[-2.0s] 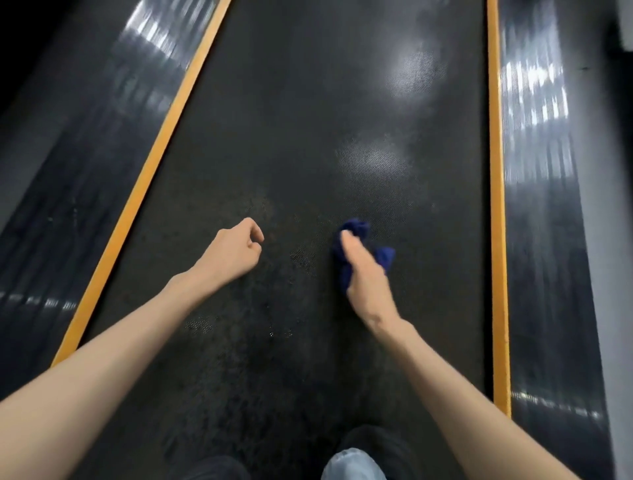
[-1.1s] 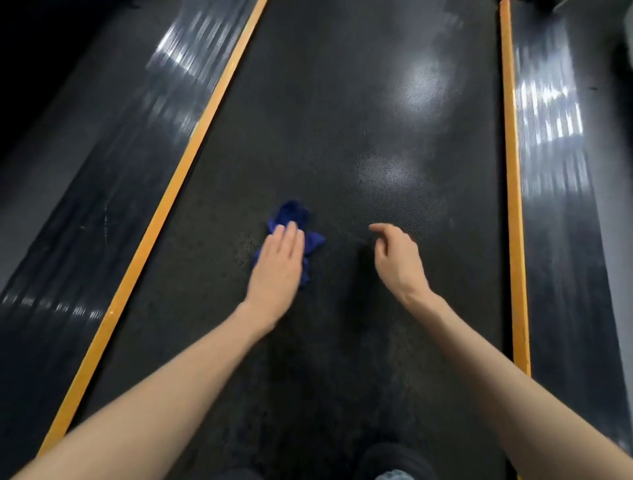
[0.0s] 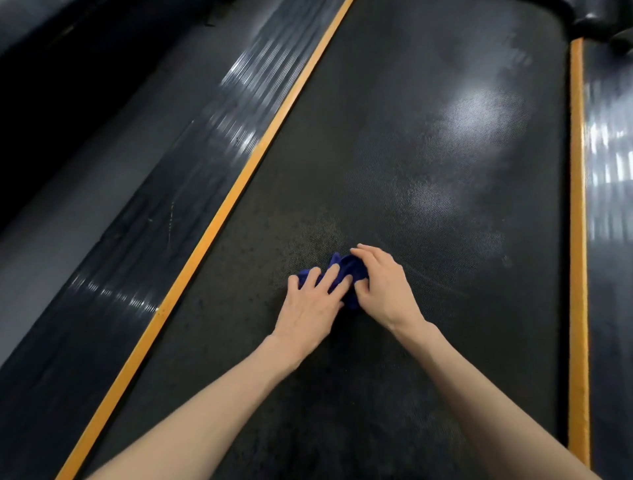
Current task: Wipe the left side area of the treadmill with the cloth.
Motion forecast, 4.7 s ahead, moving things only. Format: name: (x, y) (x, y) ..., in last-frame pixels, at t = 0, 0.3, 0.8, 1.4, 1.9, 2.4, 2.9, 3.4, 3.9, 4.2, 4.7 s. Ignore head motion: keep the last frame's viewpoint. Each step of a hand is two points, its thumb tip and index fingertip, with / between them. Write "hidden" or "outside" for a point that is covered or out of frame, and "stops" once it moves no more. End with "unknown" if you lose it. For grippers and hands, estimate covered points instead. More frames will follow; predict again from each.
blue cleaning cloth: (336, 278) (340, 278) (328, 280) (327, 278) (354, 215) (310, 246) (309, 239) (295, 273) (290, 274) (296, 265) (294, 251)
left hand: (337, 308)/(345, 275) (334, 292)/(342, 270) (327, 281)/(325, 273) (306, 250)/(303, 234) (254, 245)/(261, 234) (249, 267)/(232, 277) (252, 275)/(252, 239) (278, 280)/(273, 240) (271, 280)/(281, 236) (273, 260)/(282, 232) (273, 243)/(282, 236)
right hand: (364, 277)/(356, 249) (354, 280)/(345, 262) (335, 285)/(332, 260) (334, 255)/(342, 230) (361, 214)/(355, 192) (310, 233)/(296, 217) (306, 231)/(301, 202) (296, 267)/(278, 232) (295, 274)/(281, 237) (295, 255)/(276, 226) (296, 252)/(288, 229)

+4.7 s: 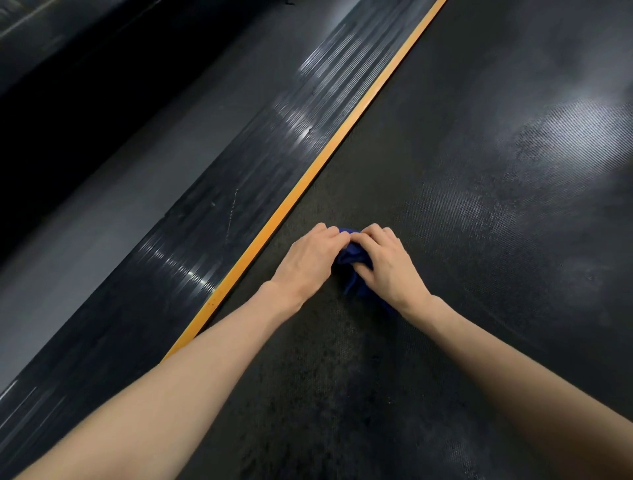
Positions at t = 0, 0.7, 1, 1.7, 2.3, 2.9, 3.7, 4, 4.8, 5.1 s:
blue cleaning cloth: (354, 262) (349, 267) (353, 249) (353, 182) (329, 292) (303, 288) (330, 232) (300, 297) (349, 266) (350, 270)
left hand: (334, 250)/(345, 245) (325, 259)/(343, 235) (331, 239)/(342, 229) (333, 167)/(338, 167) (308, 294)/(322, 283) (223, 274)/(244, 240) (216, 277)/(245, 232) (220, 275)/(245, 231) (221, 275)/(244, 237) (227, 276)/(245, 239)
right hand: (354, 262)/(350, 236) (353, 260)/(337, 227) (355, 252)/(352, 227) (365, 177)/(357, 167) (338, 300)/(333, 272) (318, 287)/(287, 258) (345, 228)/(333, 194) (306, 292)/(285, 281) (365, 265)/(350, 215) (359, 267)/(351, 228)

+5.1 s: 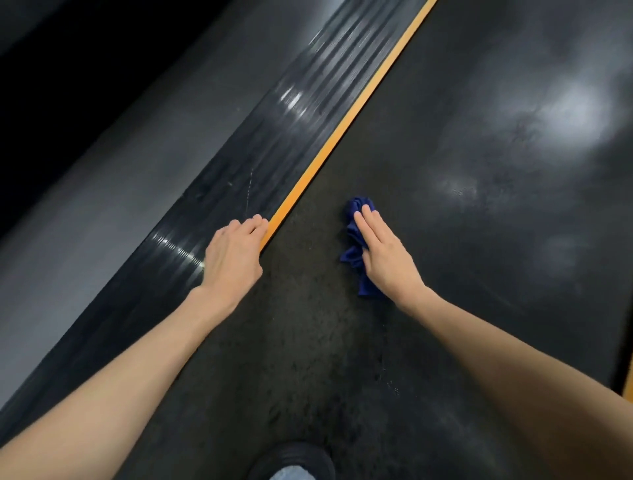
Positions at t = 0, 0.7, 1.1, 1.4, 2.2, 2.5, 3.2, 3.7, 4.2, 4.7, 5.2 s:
blue cleaning cloth: (360, 246) (355, 219) (344, 208) (356, 209) (330, 242) (308, 263) (303, 283) (284, 304) (288, 308) (290, 317) (283, 297)
left hand: (249, 253)/(264, 218) (246, 244)/(261, 206) (245, 253)/(260, 210) (248, 253)/(261, 210) (247, 253)/(261, 209) (246, 251)/(261, 208) (229, 268)/(240, 244) (222, 287)/(237, 242) stops
right hand: (369, 244)/(363, 208) (374, 224)/(353, 187) (343, 221)/(338, 199) (350, 210)/(350, 184) (323, 240)/(320, 216) (311, 261)/(294, 248) (296, 285)/(288, 263) (284, 312)/(265, 286) (286, 318)/(262, 293) (291, 332)/(264, 312) (295, 302)/(271, 284)

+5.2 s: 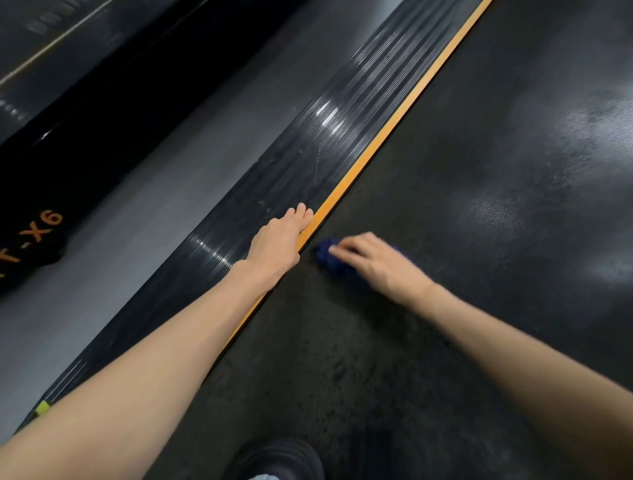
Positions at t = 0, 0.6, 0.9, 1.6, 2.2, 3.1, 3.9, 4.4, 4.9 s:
blue cleaning cloth: (348, 258) (396, 170) (386, 195) (411, 153) (390, 203) (406, 252) (376, 309) (405, 316) (424, 285)
left hand: (293, 246)/(308, 202) (290, 242)/(308, 201) (292, 232)/(307, 200) (285, 247)/(309, 200) (274, 253)/(296, 213) (279, 251)/(293, 215) (300, 253)/(295, 222) (307, 256)/(292, 231) (324, 258)/(308, 226)
right hand: (360, 265)/(337, 244) (412, 176)/(400, 154) (383, 192)/(371, 182) (422, 153)/(412, 152) (390, 191)/(392, 187) (405, 240)/(402, 227) (382, 322)/(365, 301) (407, 327)/(397, 310) (424, 278)/(413, 258)

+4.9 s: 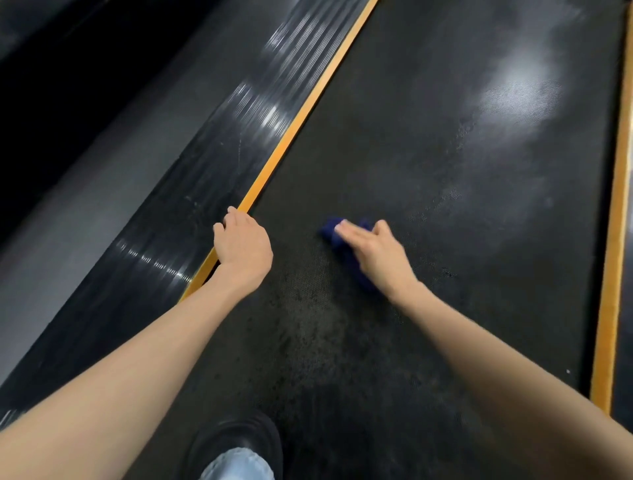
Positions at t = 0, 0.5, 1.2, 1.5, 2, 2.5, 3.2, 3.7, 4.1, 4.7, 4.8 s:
blue cleaning cloth: (349, 248) (386, 238) (386, 278) (462, 266) (443, 257) (418, 211) (348, 209) (283, 271) (255, 280) (246, 294) (258, 270)
left hand: (255, 240)/(236, 212) (260, 237)/(241, 202) (270, 232)/(245, 197) (262, 232)/(241, 203) (259, 234)/(247, 231) (245, 226)/(237, 220) (244, 228)/(237, 211) (213, 243)/(225, 209) (184, 268)/(201, 234) stops
right hand: (347, 242)/(337, 227) (393, 234)/(383, 223) (377, 271)/(370, 260) (466, 255)/(468, 242) (437, 247)/(441, 236) (412, 203)/(396, 186) (341, 203)/(344, 197) (285, 285)/(262, 261) (254, 289)/(227, 276) (249, 299)/(231, 292) (261, 267)/(244, 262)

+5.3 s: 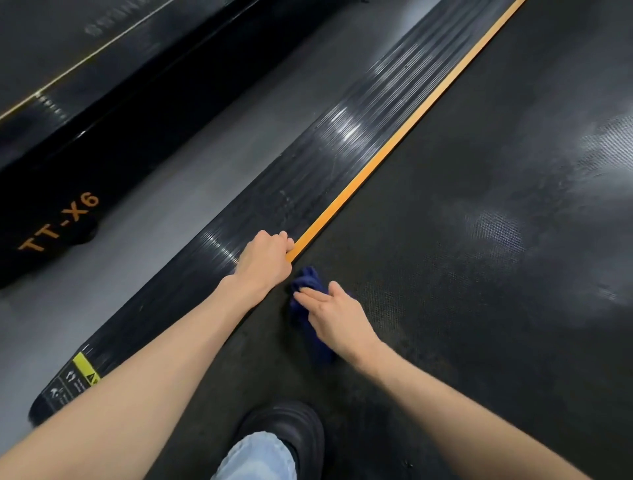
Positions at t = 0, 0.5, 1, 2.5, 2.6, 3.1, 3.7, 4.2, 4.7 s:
blue cleaning cloth: (311, 311) (330, 268) (341, 270) (409, 347) (427, 329) (421, 320) (431, 287) (429, 285) (469, 284)
left hand: (277, 257)/(286, 239) (277, 267)/(287, 232) (276, 264)/(287, 234) (332, 263)/(317, 222) (338, 258)/(317, 218) (326, 259)/(317, 222) (302, 257)/(319, 214) (298, 260)/(318, 212) (295, 236)/(313, 200)
right hand: (311, 320)/(296, 304) (327, 278)/(311, 259) (336, 268)/(322, 254) (413, 358)/(391, 341) (428, 323)/(415, 306) (402, 322)/(392, 310) (431, 283)/(428, 257) (431, 283)/(428, 255) (476, 259)/(463, 238)

